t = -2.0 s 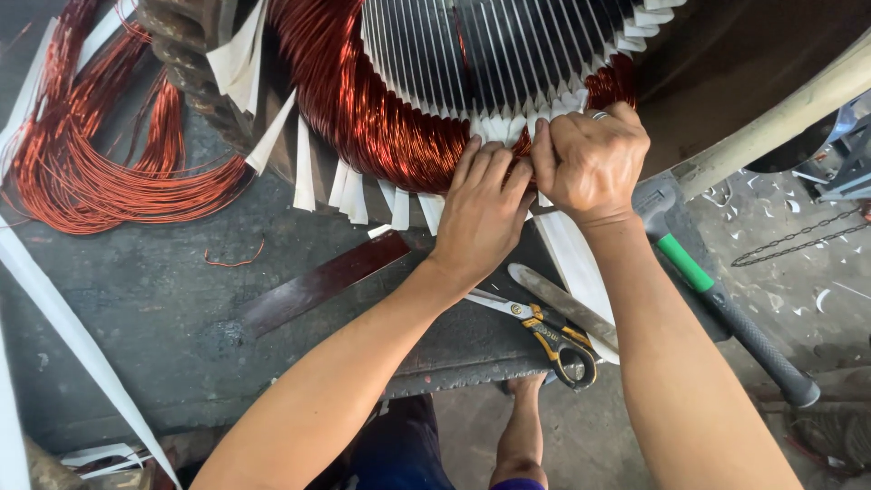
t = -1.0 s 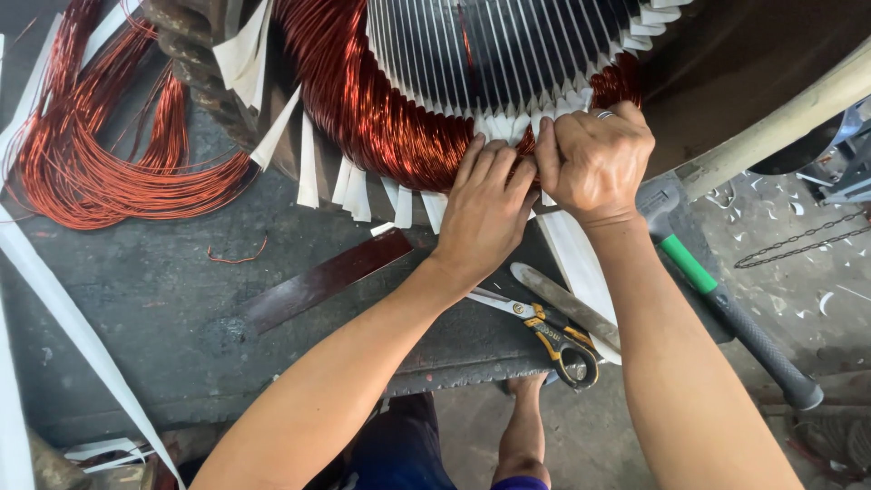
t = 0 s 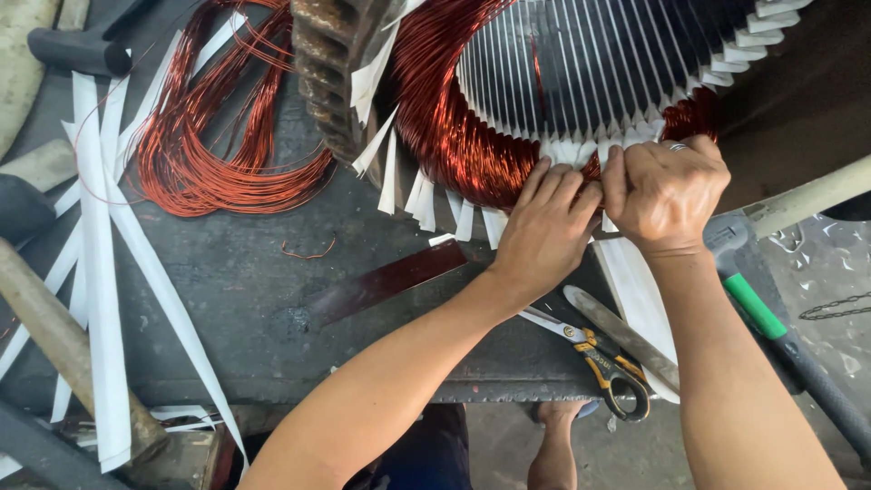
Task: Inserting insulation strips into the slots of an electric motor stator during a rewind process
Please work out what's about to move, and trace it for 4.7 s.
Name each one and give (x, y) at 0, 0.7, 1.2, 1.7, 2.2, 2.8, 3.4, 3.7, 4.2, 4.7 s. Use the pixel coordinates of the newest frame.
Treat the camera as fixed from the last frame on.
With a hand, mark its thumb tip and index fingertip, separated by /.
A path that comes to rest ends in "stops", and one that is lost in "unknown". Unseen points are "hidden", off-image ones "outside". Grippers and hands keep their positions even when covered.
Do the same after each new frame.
rubber mallet with green and gray handle: (761, 314) (761, 314) (761, 314) (761, 314) (779, 325) (798, 337) (782, 327) (778, 325) (768, 314) (766, 313)
left hand: (582, 213)/(598, 188) (590, 213)/(599, 189) (597, 222)/(598, 188) (597, 223)/(596, 191) (607, 214)/(600, 185) (607, 215)/(604, 188) (610, 217)/(605, 193) (607, 220)/(607, 192) (607, 219)/(607, 193) (602, 225)/(604, 191)
right hand: (620, 143)/(639, 188) (620, 143)/(639, 187) (614, 147)/(633, 181) (616, 149)/(632, 181) (724, 201)/(751, 214) (750, 253)/(757, 267) (785, 239)/(833, 246) (766, 245)/(763, 269) (747, 247)/(757, 268) (742, 248)/(759, 272)

